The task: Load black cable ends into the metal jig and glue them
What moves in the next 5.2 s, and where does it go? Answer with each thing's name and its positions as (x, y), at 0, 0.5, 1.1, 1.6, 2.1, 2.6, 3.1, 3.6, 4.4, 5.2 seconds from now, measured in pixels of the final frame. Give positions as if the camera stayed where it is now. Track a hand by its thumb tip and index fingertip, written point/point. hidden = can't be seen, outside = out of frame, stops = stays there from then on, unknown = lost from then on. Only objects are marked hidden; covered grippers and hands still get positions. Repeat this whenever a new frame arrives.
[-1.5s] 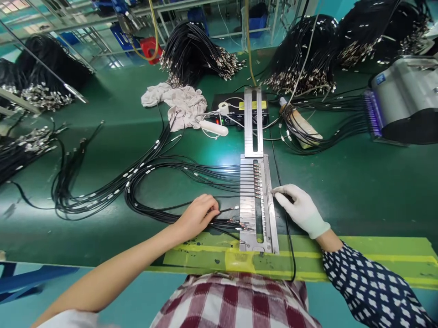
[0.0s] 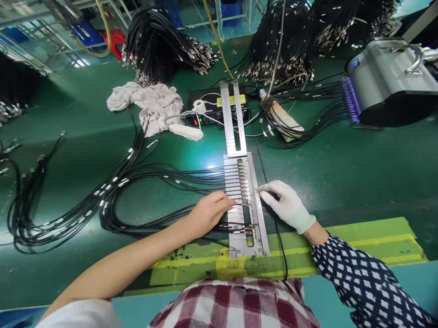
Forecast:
black cable with metal tip: hidden hidden (224, 232) (233, 204) (234, 208) hidden hidden hidden hidden hidden
black cable with metal tip: hidden hidden hidden hidden hidden hidden (214, 232) (213, 231) (228, 222) (238, 228)
left hand: (231, 206)/(238, 204) (229, 206)/(236, 206) (220, 225)/(221, 231) (223, 211)/(231, 209) (223, 213)/(232, 210) (220, 228)/(226, 220) (209, 234)/(209, 236) (209, 232)/(211, 231) (222, 224)/(224, 225) (231, 222)/(232, 226)

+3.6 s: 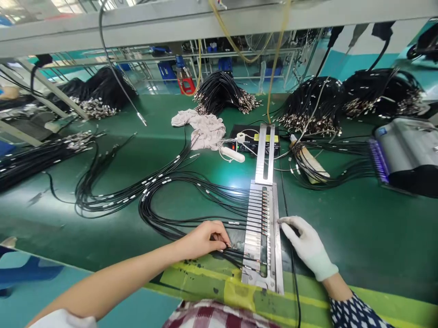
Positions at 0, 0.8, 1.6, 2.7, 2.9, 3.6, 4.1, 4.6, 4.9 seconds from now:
black cable with metal tip: (231, 248) (245, 244) (255, 253) (258, 239) (258, 239) (254, 242) (254, 241) (253, 242) hidden
left hand: (227, 247)/(229, 247) (239, 244)/(241, 245) (249, 245)/(249, 249) (247, 240)/(256, 238) (243, 246)/(255, 240) (246, 241)/(252, 243) (245, 241)/(253, 243) (245, 245)/(252, 243) (253, 241)/(264, 240)
right hand: (283, 224)/(280, 224) (284, 224)/(279, 224) (284, 224)/(279, 224) (283, 224)/(279, 224) (283, 224)/(279, 225) (283, 224)/(279, 225) (283, 225)/(279, 226) (283, 225)/(279, 223) (273, 230)/(274, 218)

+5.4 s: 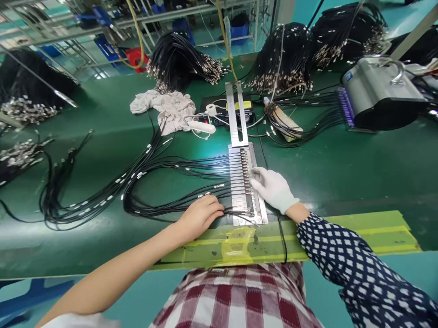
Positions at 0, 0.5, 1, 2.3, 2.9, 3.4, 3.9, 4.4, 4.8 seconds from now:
black cable with metal tip: (227, 211) (227, 207) (242, 197) (244, 196) hidden hidden hidden hidden hidden
black cable with metal tip: hidden hidden hidden hidden (230, 216) (236, 206) (238, 201) (237, 201) hidden
left hand: (222, 210)/(225, 209) (222, 211)/(225, 210) (236, 197)/(240, 201) (235, 207)/(241, 202) (224, 214)/(225, 214) (228, 212)/(233, 209) (229, 204)/(236, 202) (226, 204)/(237, 203) (226, 227)/(230, 223)
right hand: (253, 179)/(253, 171) (263, 177)/(259, 173) (261, 178)/(257, 174) (262, 180)/(257, 178) (262, 180)/(257, 179) (262, 180)/(257, 179) (262, 181)/(257, 179) (256, 185)/(255, 179) (252, 189)/(250, 185)

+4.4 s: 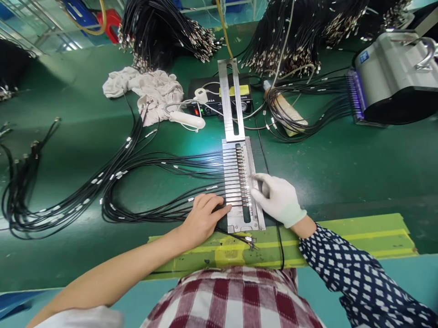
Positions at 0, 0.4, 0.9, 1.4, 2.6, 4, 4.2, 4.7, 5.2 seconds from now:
black cable with metal tip: hidden (227, 237) (217, 238) (220, 222) (225, 214) hidden hidden hidden hidden
black cable with metal tip: hidden hidden hidden (223, 247) (223, 247) (231, 221) stops
left hand: (220, 209)/(232, 207) (220, 236)/(225, 231) (212, 237)/(210, 242) (210, 226)/(217, 224) (206, 220)/(222, 215) (214, 225)/(227, 222) stops
right hand: (253, 187)/(253, 179) (250, 192)/(247, 186) (261, 193)/(257, 187) (259, 194)/(254, 189) (258, 193)/(254, 191) (266, 202)/(259, 202) (263, 204)/(256, 203) stops

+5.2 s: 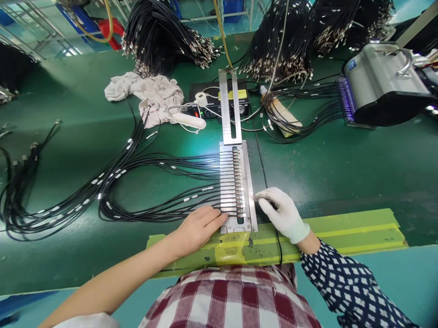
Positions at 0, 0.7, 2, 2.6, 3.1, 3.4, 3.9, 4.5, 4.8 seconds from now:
glue syringe with green cap: (264, 91) (264, 91) (264, 91) outside outside (342, 175) (399, 157) (348, 160) (287, 146)
beige taped syringe sleeve: (283, 116) (283, 116) (283, 116) (420, 118) (332, 205) (254, 205) (263, 162) (287, 124) (287, 124)
right hand: (260, 199)/(255, 200) (259, 199)/(255, 200) (295, 95)/(300, 92) outside/(407, 101) (353, 246)/(331, 173) (330, 233)/(287, 168) outside/(402, 141) (390, 152)/(332, 149) (259, 147)/(263, 141)

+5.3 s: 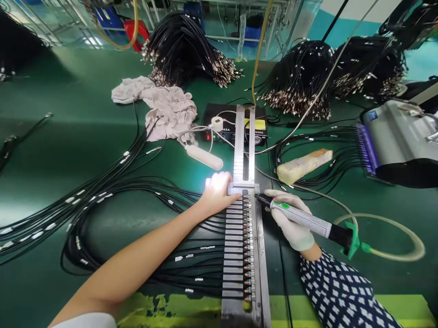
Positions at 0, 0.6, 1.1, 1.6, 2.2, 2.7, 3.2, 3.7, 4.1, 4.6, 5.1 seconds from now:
glue syringe with green cap: (305, 219) (299, 223) (299, 222) (300, 223) (301, 222) (300, 220) (312, 231) (301, 228) stops
right hand: (271, 207)/(273, 202) (265, 212)/(268, 207) (265, 211)/(268, 206) (266, 212)/(269, 207) (266, 211)/(269, 207) (265, 210)/(268, 205) (273, 217)/(277, 209) (266, 217)/(269, 210) stops

